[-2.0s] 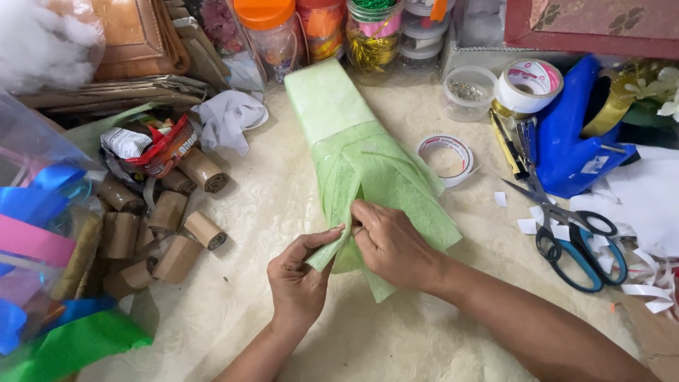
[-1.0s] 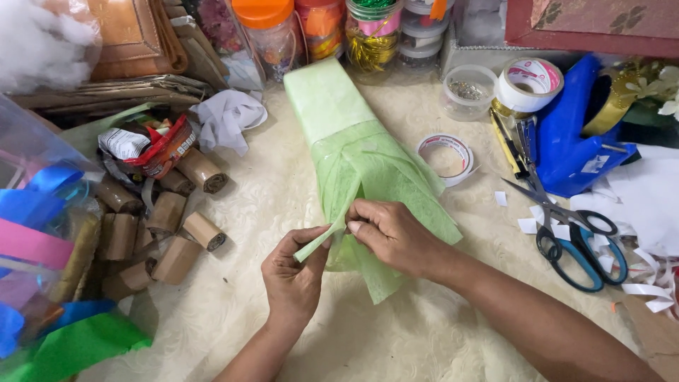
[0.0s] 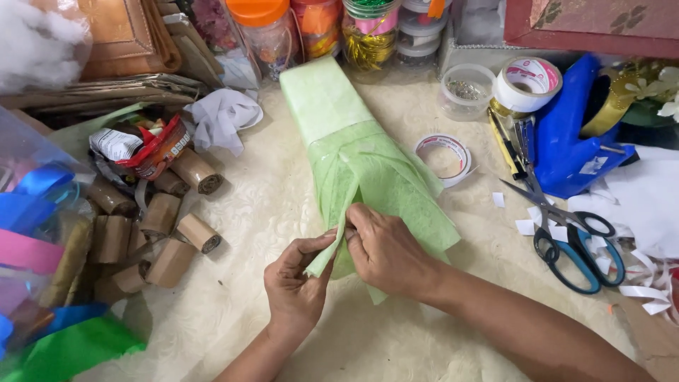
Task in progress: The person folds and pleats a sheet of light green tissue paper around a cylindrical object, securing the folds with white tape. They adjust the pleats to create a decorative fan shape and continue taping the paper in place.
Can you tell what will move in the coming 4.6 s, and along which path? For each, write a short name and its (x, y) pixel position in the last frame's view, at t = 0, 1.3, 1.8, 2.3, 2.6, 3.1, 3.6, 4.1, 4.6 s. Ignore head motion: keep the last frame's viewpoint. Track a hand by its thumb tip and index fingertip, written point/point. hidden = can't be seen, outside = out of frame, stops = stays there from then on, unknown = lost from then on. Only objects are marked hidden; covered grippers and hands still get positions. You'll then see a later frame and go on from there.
left hand: (331, 264)/(331, 242) (319, 239)/(322, 234) (319, 238)/(322, 234) (338, 246)/(321, 224) (338, 242)/(315, 219) (331, 241)/(311, 216) (312, 239)/(295, 215) (328, 252)/(315, 233) (344, 273)/(354, 258)
right hand: (352, 232)/(355, 237) (352, 227)/(355, 241) (349, 231)/(358, 240) (352, 234)/(359, 238) (350, 235)/(355, 240) (353, 236)/(354, 241) (379, 234)/(377, 241) (565, 191)/(572, 205) (441, 259)/(415, 226)

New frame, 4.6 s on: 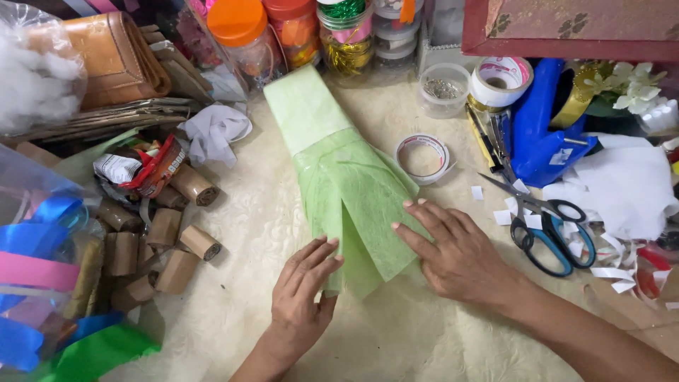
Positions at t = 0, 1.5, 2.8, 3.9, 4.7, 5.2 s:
light green tissue paper bouquet wrap: (344, 176) (351, 176) (355, 169) (358, 170) stops
left hand: (332, 273)/(340, 259) (322, 265)/(343, 245) (359, 175)/(368, 130) (367, 206)/(401, 166) (369, 196)/(396, 178) (376, 204)/(396, 174)
right hand: (425, 253)/(397, 225) (431, 243)/(410, 226) (427, 166)/(373, 172) (471, 167)/(395, 172) (412, 262)/(398, 235) (423, 259)/(412, 249)

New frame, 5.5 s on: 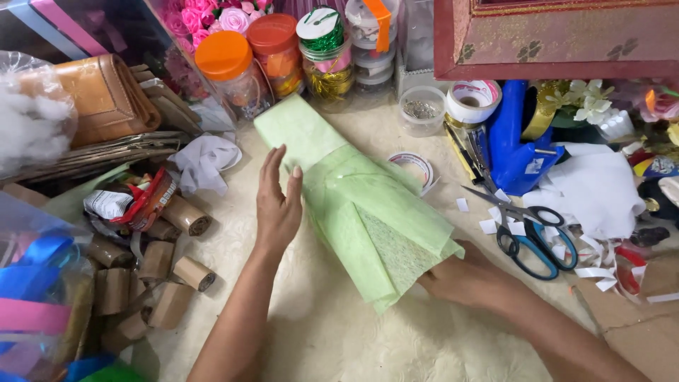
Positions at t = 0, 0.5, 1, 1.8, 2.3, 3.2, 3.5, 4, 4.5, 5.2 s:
light green tissue paper bouquet wrap: (353, 193) (353, 188) (346, 197) (303, 129) (309, 124) (304, 139) (305, 136) (326, 131) (354, 137) (389, 151)
left hand: (296, 168)/(284, 145) (312, 161)/(273, 163) (261, 158)/(263, 159) (300, 196)/(279, 155) (259, 156)/(242, 119) (304, 159)/(265, 154) (302, 165)/(299, 132) (246, 114)/(238, 82) (313, 121)/(303, 112) (428, 131)/(422, 122)
right hand: (427, 269)/(425, 267) (455, 227)/(473, 237) (424, 202)/(414, 127) (366, 192)/(381, 108) (365, 192)/(375, 129) (362, 214)/(362, 152) (368, 214)/(363, 153) (391, 200)/(394, 140) (405, 225)/(435, 141) (530, 126)/(600, 80)

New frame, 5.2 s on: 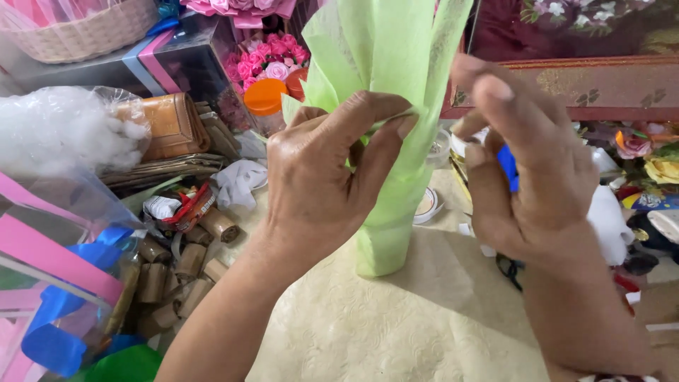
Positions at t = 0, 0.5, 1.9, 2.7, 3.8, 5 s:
light green tissue paper bouquet wrap: (390, 154) (387, 142) (380, 222) (361, 231) (342, 234) (350, 224)
left hand: (404, 120)/(403, 118) (399, 164)/(375, 98) (311, 229)/(306, 167) (290, 194)/(287, 150) (314, 339)/(299, 272) (406, 293)/(385, 250)
right hand: (479, 129)/(491, 90) (519, 83)/(496, 80) (447, 300)/(437, 298) (369, 344)/(361, 333) (393, 332)/(374, 303) (434, 260)/(420, 230)

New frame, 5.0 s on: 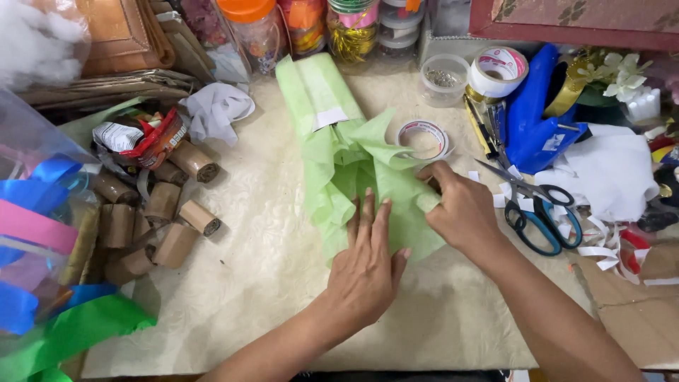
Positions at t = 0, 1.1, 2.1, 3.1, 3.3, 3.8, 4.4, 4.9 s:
light green tissue paper bouquet wrap: (348, 170) (335, 169) (335, 167) stops
left hand: (408, 248)/(387, 201) (379, 224)/(348, 177) (327, 203)/(330, 171) (323, 227)/(334, 187) (320, 230)/(334, 188) (328, 214)/(332, 181) (391, 243)/(393, 204) (386, 242)/(390, 183)
right hand: (438, 212)/(424, 179) (451, 203)/(436, 189) (363, 227)/(368, 221) (360, 209)/(375, 236) (382, 188)/(387, 207) (386, 169)/(383, 152) (406, 160)/(398, 147) (449, 173)/(430, 167)

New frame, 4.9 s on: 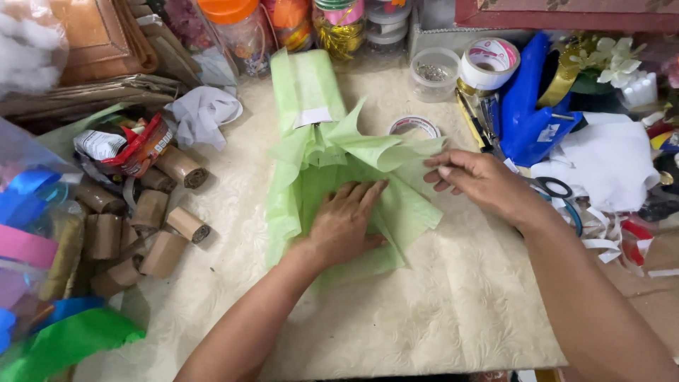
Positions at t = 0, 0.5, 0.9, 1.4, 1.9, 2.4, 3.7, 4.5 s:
left hand: (381, 243)/(383, 183) (377, 234)/(375, 180) (375, 238)/(370, 185) (361, 254)/(384, 184) (374, 259)/(373, 185) (387, 256)/(375, 177) (385, 199)/(375, 186) (379, 208)/(363, 193)
right hand: (442, 170)/(423, 164) (409, 232)/(416, 251) (385, 236)/(387, 212) (359, 253)/(348, 250) (425, 228)/(428, 198) (414, 220)/(425, 211) (412, 173)/(403, 177) (419, 172)/(414, 183)

